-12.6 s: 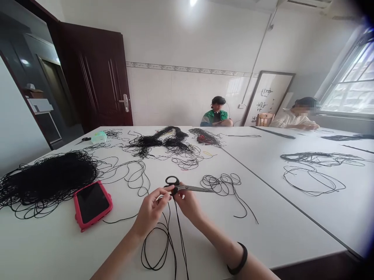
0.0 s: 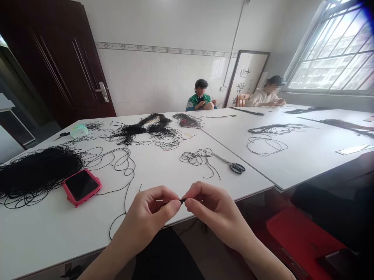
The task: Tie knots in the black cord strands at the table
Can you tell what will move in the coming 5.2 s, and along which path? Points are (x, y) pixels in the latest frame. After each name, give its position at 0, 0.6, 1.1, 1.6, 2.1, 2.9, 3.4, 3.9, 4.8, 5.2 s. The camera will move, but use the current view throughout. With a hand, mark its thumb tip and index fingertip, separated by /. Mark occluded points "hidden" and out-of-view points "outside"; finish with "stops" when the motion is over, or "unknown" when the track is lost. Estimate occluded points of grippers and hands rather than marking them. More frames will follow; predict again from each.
black cord strand bunch: (182, 201) (184, 210) (193, 203) (177, 188) (182, 186) (161, 223) (164, 224) (158, 215) (160, 207) (165, 213)
left hand: (181, 199)/(178, 212) (183, 204)/(179, 218) (180, 220)/(173, 236) unknown
right hand: (184, 198)/(187, 208) (186, 208)/(189, 215) (209, 183)/(211, 188) (261, 145)/(267, 148) (184, 186)/(194, 195) (166, 216)/(172, 233) (168, 216)/(167, 230) (176, 212)/(168, 205) (175, 209)/(166, 208) (182, 218)/(173, 222)

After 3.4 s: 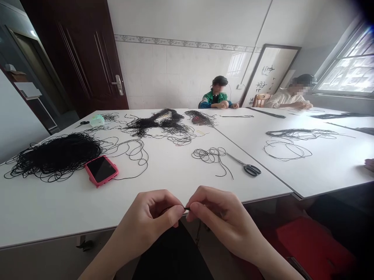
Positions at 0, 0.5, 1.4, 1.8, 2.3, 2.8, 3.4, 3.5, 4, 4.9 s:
black cord strand bunch: (186, 209) (178, 201) (180, 195) (186, 200) (186, 203) (188, 203) (185, 205) (184, 203) (186, 209) (187, 200)
left hand: (183, 205)/(185, 217) (177, 194)/(171, 209) (173, 191)/(168, 199) (183, 190)/(181, 199) (189, 201)/(187, 204) (192, 206)/(187, 205) (185, 201)/(174, 212) (184, 200)/(173, 211) (191, 208)/(179, 217) (187, 196)/(183, 205)
right hand: (191, 202)/(189, 215) (196, 201)/(189, 193) (192, 199)/(183, 197) (203, 207)/(195, 208) (192, 195)/(188, 196) (196, 196)/(191, 203) (202, 200)/(198, 199) (190, 211)/(189, 211) (184, 198)/(181, 203) (186, 197)/(185, 208)

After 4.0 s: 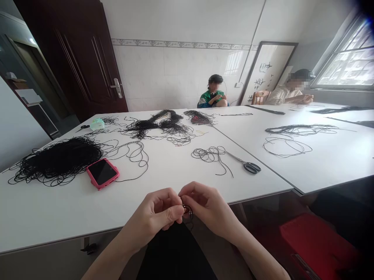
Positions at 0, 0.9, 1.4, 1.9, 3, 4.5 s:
black cord strand bunch: (185, 208) (185, 198) (186, 195) (184, 194) (161, 177) (178, 188)
left hand: (189, 206)/(177, 215) (185, 195)/(182, 204) (185, 190)/(183, 204) (184, 191)/(182, 200) (158, 170)/(156, 177) (177, 184)/(174, 194)
right hand: (182, 197)/(180, 201) (184, 195)/(183, 207) (188, 193)/(196, 183) (190, 193)/(187, 196) unknown

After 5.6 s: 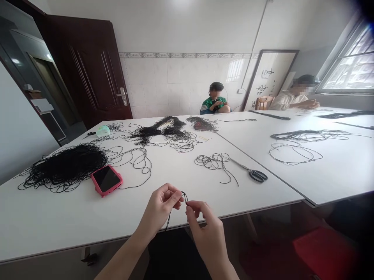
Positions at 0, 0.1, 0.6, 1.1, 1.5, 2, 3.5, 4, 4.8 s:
black cord strand bunch: (185, 197) (186, 199) (184, 198) (184, 201) (183, 202) (183, 201) (186, 197) (186, 200) (187, 205)
left hand: (183, 189)/(180, 200) (184, 190)/(181, 200) (183, 190)/(179, 200) (182, 194)/(179, 202) (184, 198)/(179, 206) (184, 199)/(179, 207) (186, 191)/(185, 206) (186, 193)/(186, 208) (188, 198)/(188, 201)
right hand: (189, 207)/(187, 209) (188, 209)/(185, 210) (186, 221)/(181, 215) (189, 200)/(187, 204) (191, 193)/(187, 198) (192, 188)/(189, 194) (186, 205)/(184, 207) (186, 207)/(183, 210) (188, 201)/(187, 207)

